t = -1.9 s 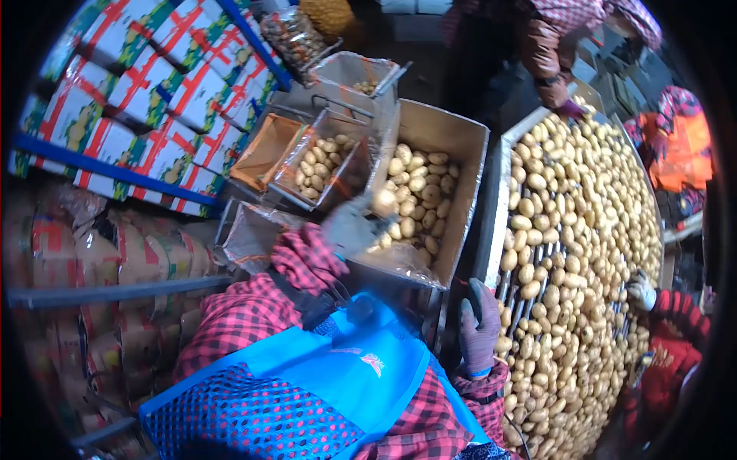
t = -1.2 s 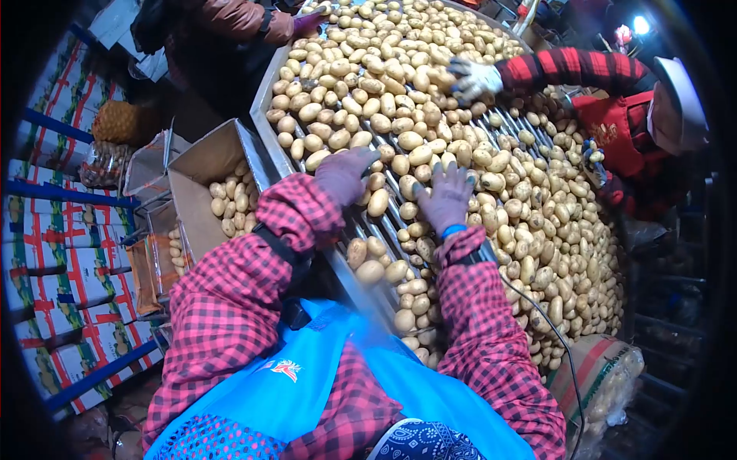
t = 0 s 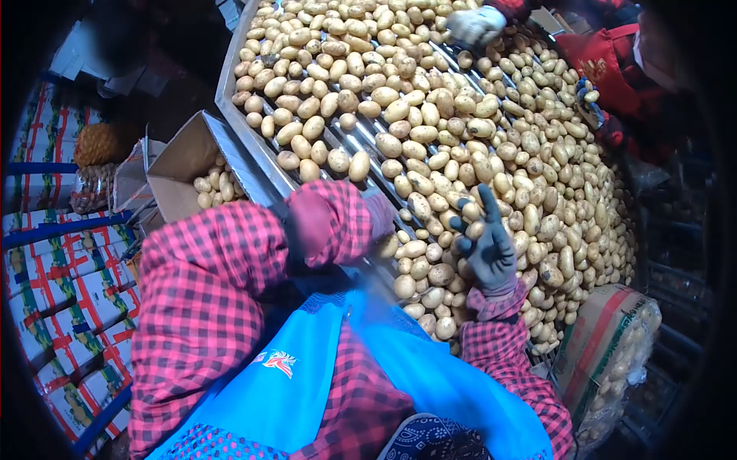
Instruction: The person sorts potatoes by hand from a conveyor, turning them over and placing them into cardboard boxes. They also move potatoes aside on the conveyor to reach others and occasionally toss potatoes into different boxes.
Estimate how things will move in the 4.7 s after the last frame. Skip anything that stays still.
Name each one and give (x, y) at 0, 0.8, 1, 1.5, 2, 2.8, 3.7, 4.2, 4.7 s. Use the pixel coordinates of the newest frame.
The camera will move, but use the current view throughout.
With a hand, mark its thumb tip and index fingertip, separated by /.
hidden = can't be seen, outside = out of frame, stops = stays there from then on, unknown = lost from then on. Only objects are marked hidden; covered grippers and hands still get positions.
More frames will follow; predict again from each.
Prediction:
pair of small potatoes: (472, 220) (270, 204) (247, 225) (131, 235) hidden hidden hidden hidden hidden
left hand: (381, 228)/(379, 226) (266, 201)/(278, 172) (244, 227)/(247, 192) (113, 241)/(118, 220) (261, 200)/(249, 166) (378, 93)/(373, 68) outside outside (528, 287)/(557, 267)
right hand: (497, 228)/(479, 188) (356, 165)/(362, 167) (346, 160)/(347, 161) (140, 222)/(125, 209) (333, 213)/(343, 187) (369, 128)/(394, 96) (468, 368)/(486, 359) (501, 330)/(518, 320) (553, 276)/(583, 272)

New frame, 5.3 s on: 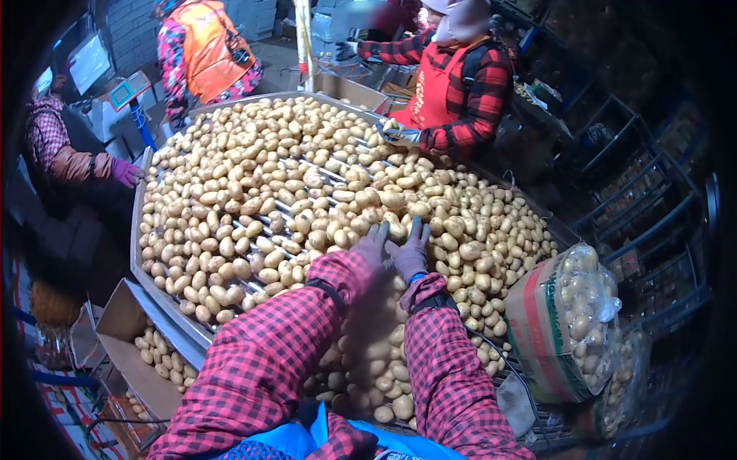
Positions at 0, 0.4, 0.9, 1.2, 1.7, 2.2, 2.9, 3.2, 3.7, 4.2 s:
handful of large potatoes: hidden hidden hidden hidden hidden hidden hidden hidden (319, 223) (147, 331)
left hand: (390, 260)/(388, 221) (347, 244)/(344, 217) (336, 236)/(330, 208) (298, 347)/(298, 304) (329, 346)/(324, 305) (309, 363)/(313, 330) (260, 249)/(256, 226) (328, 219)/(329, 207) (322, 230)/(315, 223) (132, 331)/(140, 310)
right hand: (387, 245)/(418, 217) (342, 235)/(368, 209) (352, 218)/(361, 205) (382, 377)/(401, 339) (330, 330)/(347, 292) (326, 348)/(336, 318) (277, 289)/(272, 277) (270, 295)/(269, 285) (266, 307)/(263, 299) (276, 289)/(266, 286)

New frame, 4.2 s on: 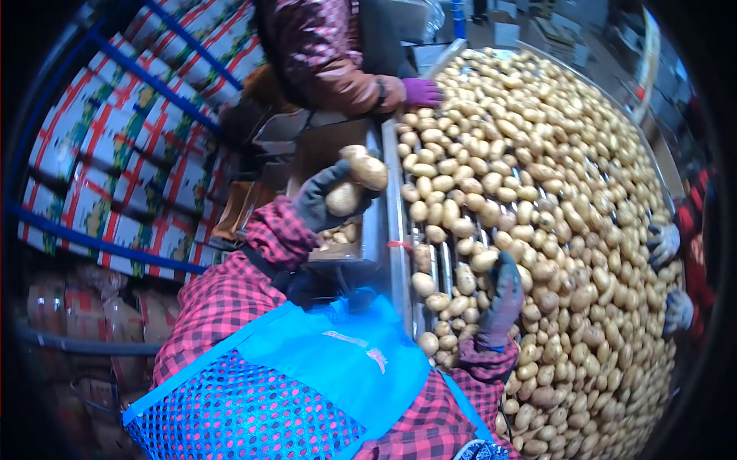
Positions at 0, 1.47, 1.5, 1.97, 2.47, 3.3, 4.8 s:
left hand: (342, 164)/(368, 156) (322, 163)/(320, 147) (347, 164)/(344, 144) (554, 261)/(585, 237) (580, 216)/(593, 195) (595, 236)/(600, 228) (501, 266)/(519, 253)
right hand: (507, 269)/(499, 254) (516, 274)/(530, 256) (524, 274)/(540, 254) (551, 295)/(564, 288) (550, 295)/(562, 288) (555, 297)/(568, 288) (588, 276)/(601, 276)

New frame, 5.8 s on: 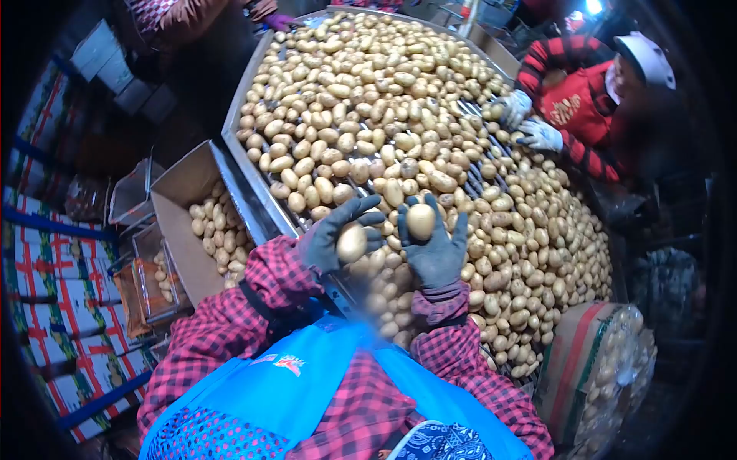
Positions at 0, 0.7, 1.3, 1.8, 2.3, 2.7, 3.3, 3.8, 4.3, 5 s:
oval yellow potato: (351, 244) (232, 278) (148, 340) hidden hidden hidden hidden hidden hidden hidden
oval yellow potato: (420, 221) (224, 247) hidden hidden hidden hidden hidden hidden hidden hidden
left hand: (355, 207)/(377, 198) (222, 243)/(236, 245) (116, 327)/(129, 309) (127, 259)/(121, 245) (405, 246)/(427, 213) (424, 183)/(427, 153) (406, 170)/(412, 159) (400, 156)/(402, 150) (457, 182)/(465, 172) (456, 180)/(454, 168)
right hand: (423, 221)/(422, 200) (359, 248)/(338, 232) (343, 259)/(324, 249) (373, 263)/(357, 253) (417, 239)/(440, 208) (462, 167)/(475, 150) (443, 203)/(430, 193) (446, 205)/(432, 194) (437, 212)/(433, 199) (437, 210)/(426, 205)

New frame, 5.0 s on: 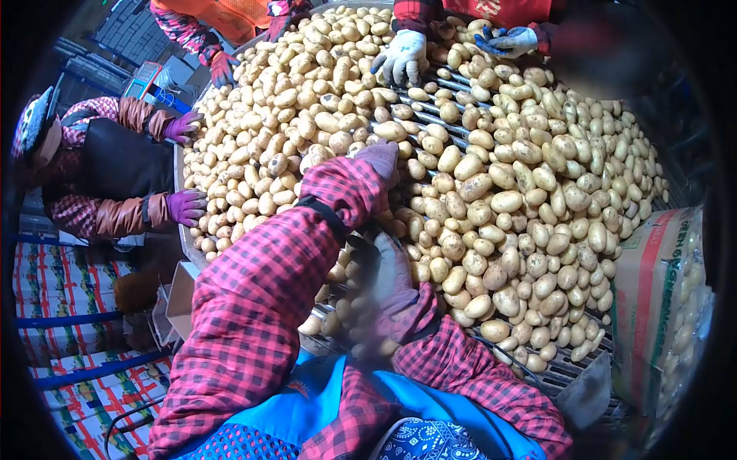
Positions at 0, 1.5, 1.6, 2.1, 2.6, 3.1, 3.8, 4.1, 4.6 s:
handful of small potatoes: hidden (387, 248) (386, 249) (395, 249) (400, 241) (281, 278) (219, 351) (212, 379) hidden
left hand: (399, 168)/(391, 155) (399, 209)/(408, 189) (393, 207)/(404, 188) (407, 201)/(421, 182) (355, 257)/(349, 216) (303, 282)/(282, 251) (226, 353)/(216, 329) (195, 373)/(201, 369) (163, 330)/(161, 327)
right hand: (374, 231)/(361, 231) (400, 229)/(380, 218) (400, 230)/(378, 218) (412, 224)/(388, 214) (422, 225)/(404, 207) (277, 293)/(272, 260) (221, 367)/(203, 327) (239, 351)/(233, 325) (336, 338)/(332, 309)

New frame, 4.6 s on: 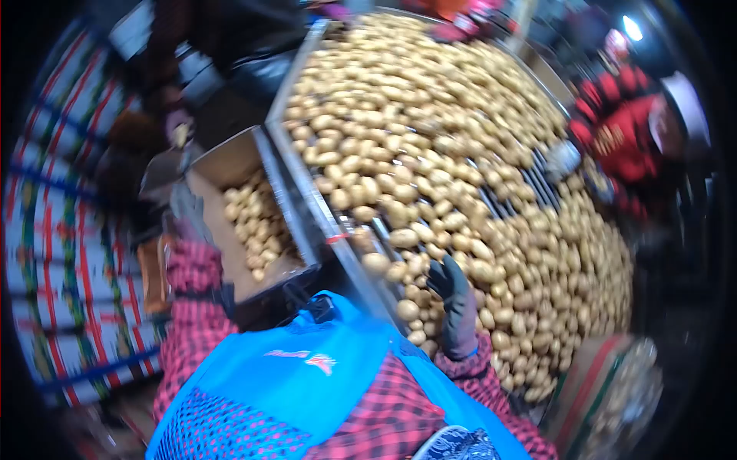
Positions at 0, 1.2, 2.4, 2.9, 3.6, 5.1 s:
left hand: (192, 178)/(187, 173) (448, 174)/(456, 153) (525, 216)/(544, 201) (489, 184)/(505, 175) (495, 167)/(502, 163) (511, 199)/(509, 192)
right hand: (456, 280)/(447, 258) (511, 229)/(508, 217) (525, 242)/(513, 228) (508, 232)/(498, 221) stops

